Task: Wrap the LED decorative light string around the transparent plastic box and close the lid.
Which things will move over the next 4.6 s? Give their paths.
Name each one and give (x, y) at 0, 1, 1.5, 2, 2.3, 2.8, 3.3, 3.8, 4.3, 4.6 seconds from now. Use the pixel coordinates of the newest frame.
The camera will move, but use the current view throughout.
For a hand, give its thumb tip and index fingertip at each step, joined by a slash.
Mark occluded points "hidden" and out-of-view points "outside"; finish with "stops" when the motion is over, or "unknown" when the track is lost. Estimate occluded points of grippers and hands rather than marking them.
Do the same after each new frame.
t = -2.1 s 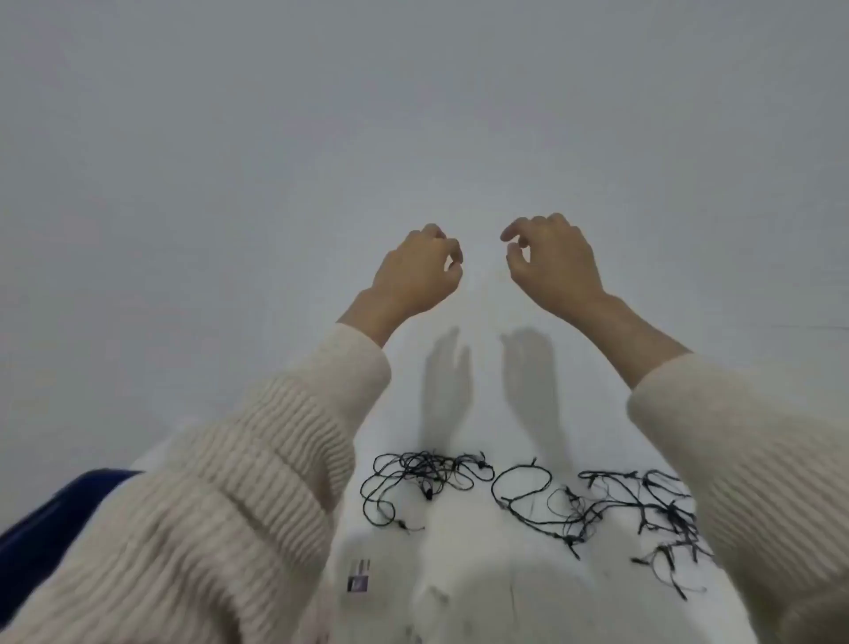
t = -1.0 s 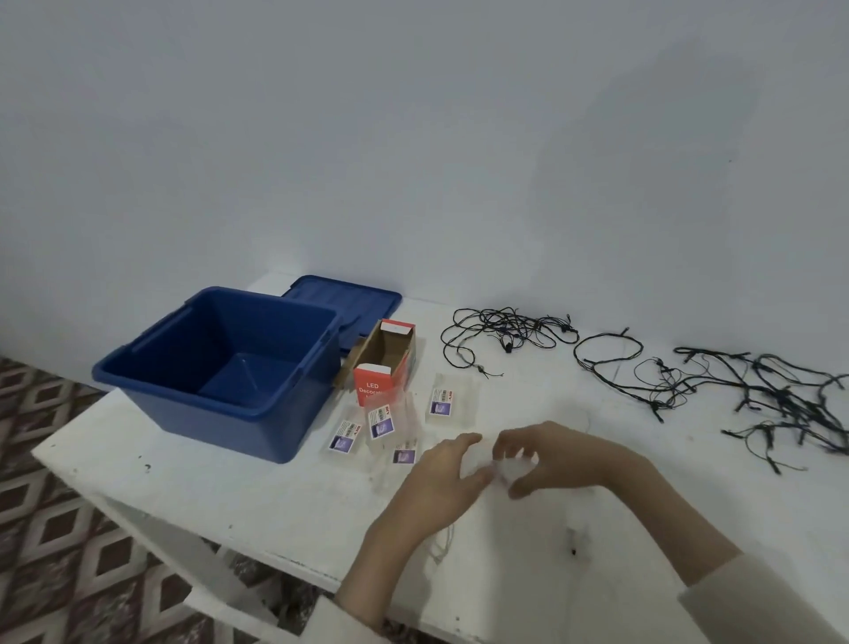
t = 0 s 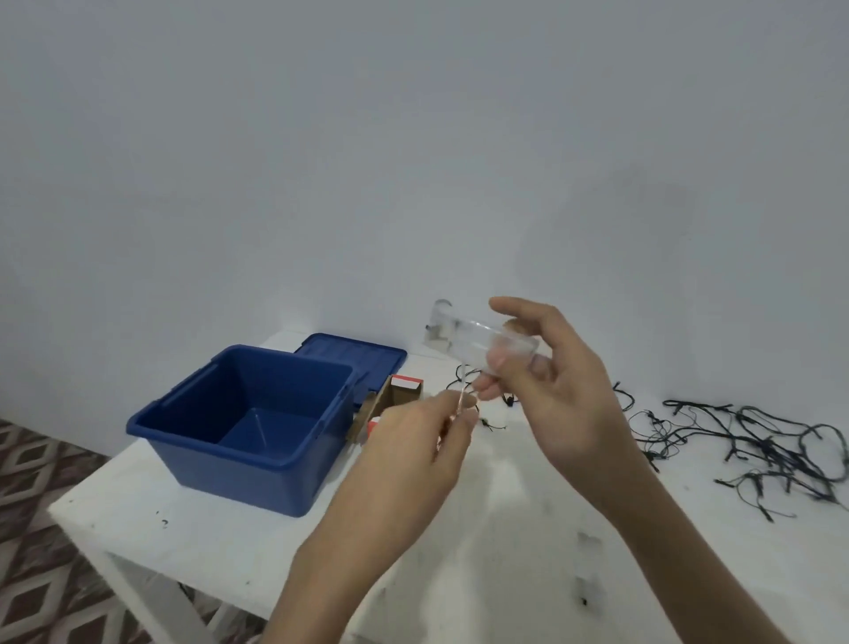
clear battery box with LED wire string: (480, 339) (514, 324) (555, 310) (544, 348) (544, 321) (569, 301) (529, 368) (534, 370) (565, 318) (584, 316)
left hand: (475, 399)/(485, 428) (502, 361)/(520, 351) (517, 335)/(510, 355) (535, 287)/(543, 306) (509, 349)/(514, 364) (523, 364)/(529, 369) (550, 335)/(548, 328) (539, 357)/(546, 356) (555, 366)/(578, 367) (558, 376)/(576, 379)
right hand: (496, 349)/(487, 307) (541, 341)/(518, 310) (560, 318)/(549, 295) (565, 348)/(558, 291) (559, 330)/(552, 312) (585, 303)/(572, 289) (541, 364)/(540, 365) (561, 364)/(565, 367) (583, 317)/(585, 321) (590, 317)/(593, 326)

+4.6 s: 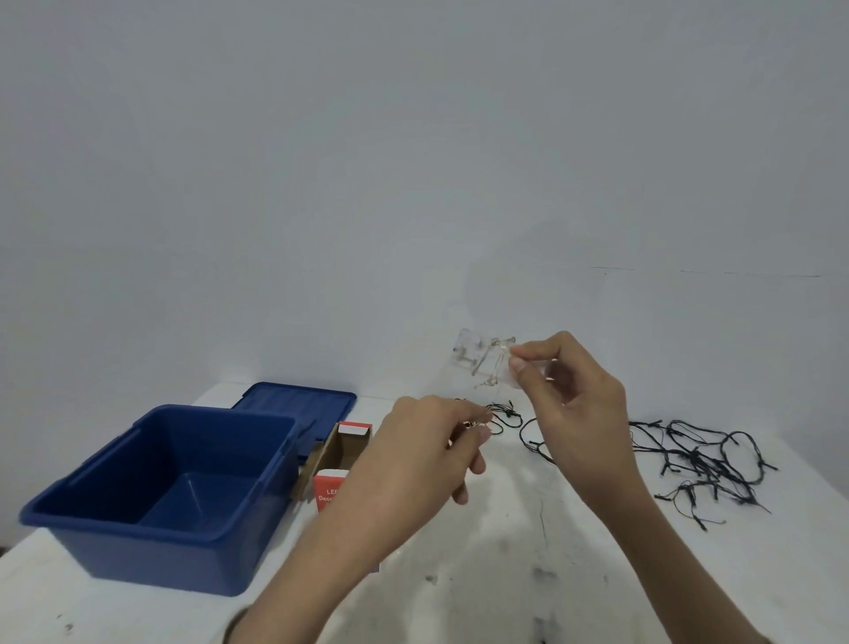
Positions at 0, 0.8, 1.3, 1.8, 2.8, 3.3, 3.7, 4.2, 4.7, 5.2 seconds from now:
clear battery box with LED wire string: (501, 360) (488, 402) (472, 406) (490, 369) (484, 369) (460, 412) (461, 423) (469, 388) (481, 392) (477, 423)
left hand: (487, 417)/(506, 417) (508, 370)/(510, 370) (481, 412)/(500, 388) (483, 396)/(502, 405) (462, 446)/(475, 434) (469, 352)/(477, 363) (461, 397)/(477, 398) (468, 418)/(483, 418) (471, 448)/(485, 445) (449, 404)/(459, 415)
right hand: (512, 357)/(512, 367) (507, 400)/(514, 405) (504, 404)/(505, 402) (511, 371)/(516, 369) (500, 371)/(498, 368) (476, 407)/(476, 410) (475, 419)/(484, 414) (490, 386)/(492, 385) (498, 387)/(497, 391) (480, 418)/(477, 421)

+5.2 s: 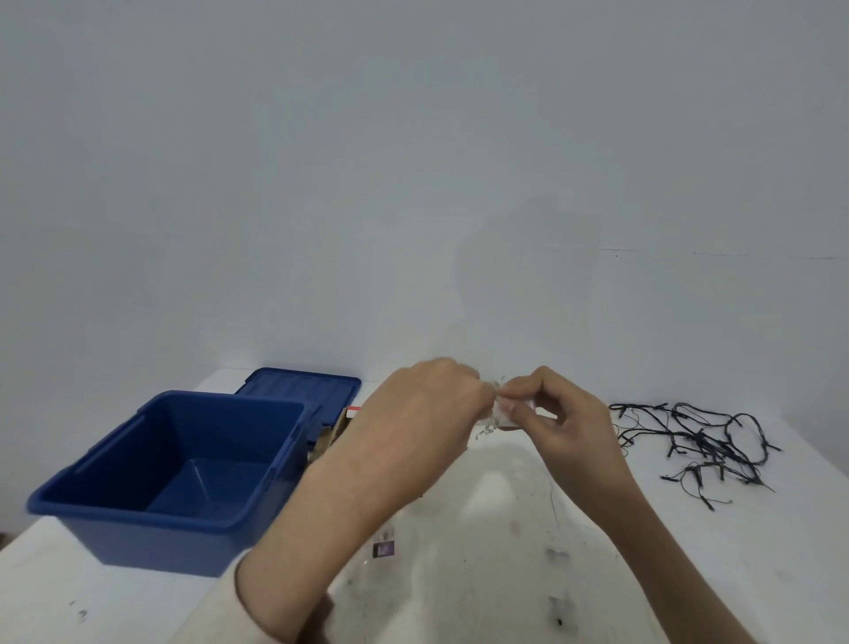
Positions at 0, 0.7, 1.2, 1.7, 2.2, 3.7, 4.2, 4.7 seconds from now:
clear battery box with LED wire string: (503, 408) (469, 442) (472, 424) (489, 408) (489, 412) (426, 487) (450, 410) (495, 402)
small clear plastic bag with purple label: (322, 538) (322, 538) (322, 538) (322, 538) hidden (318, 496) (397, 435) (469, 438)
left hand: (475, 389)/(484, 400) (474, 401)/(480, 403) (463, 408)/(478, 401) (503, 410)/(502, 409) (494, 410)/(500, 406) (320, 508)/(292, 457) (438, 460)/(387, 400) (458, 389)/(468, 380)
right hand: (504, 402)/(503, 406) (490, 433)/(493, 435) (487, 412)/(475, 394) (513, 400)/(503, 391) (516, 408)/(492, 391) (433, 484)/(424, 497) (462, 420)/(456, 403) (501, 415)/(511, 395)

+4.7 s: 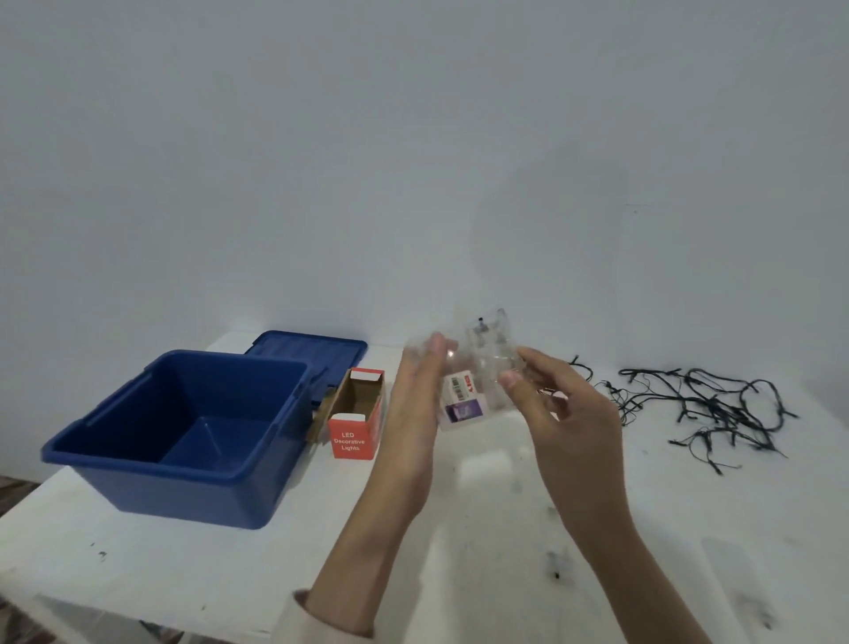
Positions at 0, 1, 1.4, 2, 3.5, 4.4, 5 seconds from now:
clear battery box with LED wire string: (494, 356) (473, 374) (493, 382) (478, 382) (494, 393) (344, 460) (330, 494)
small clear plastic bag with purple label: (458, 385) (459, 380) (481, 385) (474, 384) (500, 393) (349, 454) (334, 488)
left hand: (454, 340)/(467, 335) (438, 329)/(473, 340) (463, 337)/(509, 352) (473, 334)/(473, 332) (507, 408)/(478, 319) (373, 461)/(339, 420) (351, 476)/(330, 461)
right hand: (500, 370)/(510, 349) (497, 405)/(473, 396) (491, 380)/(514, 346) (517, 381)/(501, 362) (507, 437)/(516, 343) (421, 489)/(410, 408) (456, 496)/(437, 447)

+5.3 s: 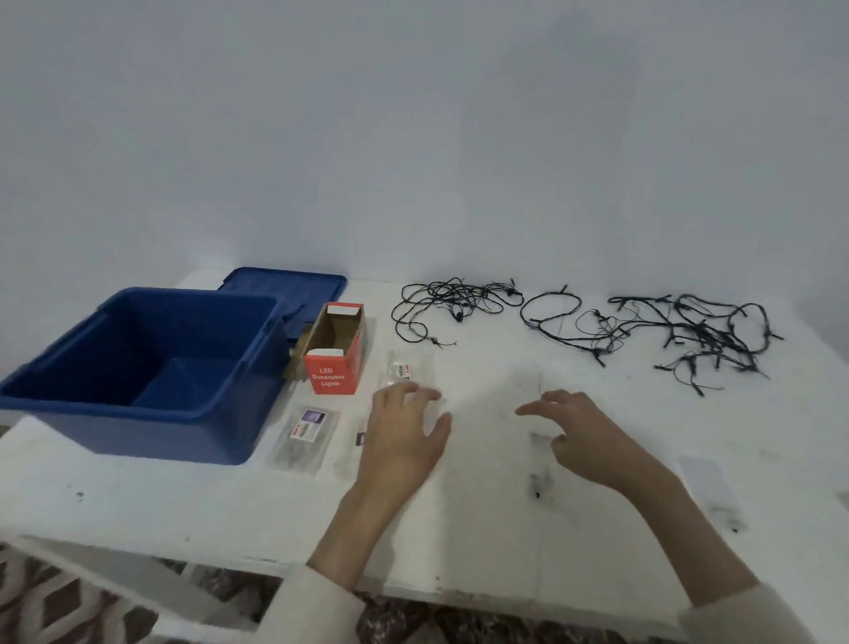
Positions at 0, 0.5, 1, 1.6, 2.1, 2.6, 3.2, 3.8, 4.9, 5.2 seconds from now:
clear battery box with LED wire string: (541, 474) (541, 474) (554, 362) (547, 167) (542, 294) (573, 186) (613, 221) (598, 246) (590, 308) (563, 327)
left hand: (447, 409)/(440, 386) (542, 464)/(528, 441) (479, 367)/(508, 366) (524, 293)/(535, 287) (527, 235)/(533, 288) (560, 266)/(564, 291) (576, 206)/(585, 216) (545, 263)/(592, 240) (550, 290)/(551, 299) (541, 240)/(548, 265)
right hand: (563, 434)/(513, 402) (549, 482)/(521, 452) (577, 394)/(551, 353) (569, 196)/(559, 147) (581, 296)/(533, 169) (587, 211)/(587, 159) (592, 259)/(603, 203) (637, 277)/(617, 215) (583, 327)/(578, 291) (593, 353)/(581, 289)

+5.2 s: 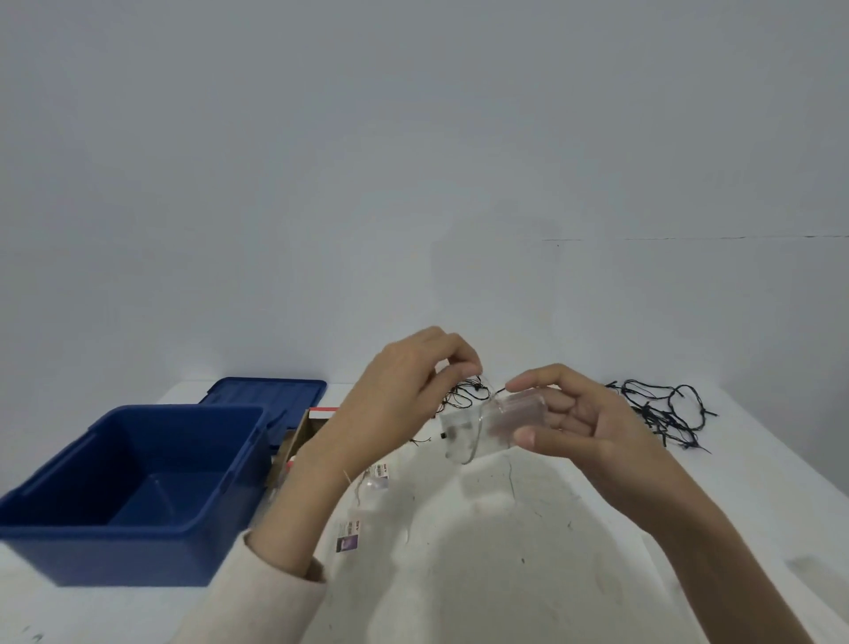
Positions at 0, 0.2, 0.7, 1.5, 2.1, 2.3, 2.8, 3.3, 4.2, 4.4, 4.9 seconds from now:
clear battery box with LED wire string: (495, 425) (503, 405) (529, 360) (507, 428) (521, 371) (523, 370) (530, 392) (501, 420) (459, 438) (442, 445) (407, 453)
left hand: (475, 359)/(483, 377) (458, 395)/(487, 399) (523, 425)/(549, 421) (492, 367)/(491, 380) (496, 408)/(531, 402) (512, 429)/(531, 392) (470, 401)/(494, 397) (492, 380)/(501, 386) (469, 414)/(489, 433) (446, 421)/(466, 430) (407, 434)/(417, 439)
right hand: (516, 444)/(505, 395) (531, 422)/(520, 378) (542, 375)/(550, 344) (514, 435)/(506, 401) (538, 380)/(534, 348) (533, 379)/(540, 349) (531, 403)/(526, 367) (527, 425)/(510, 385) (474, 447)/(449, 407) (455, 450)/(437, 419) (416, 456)/(402, 430)

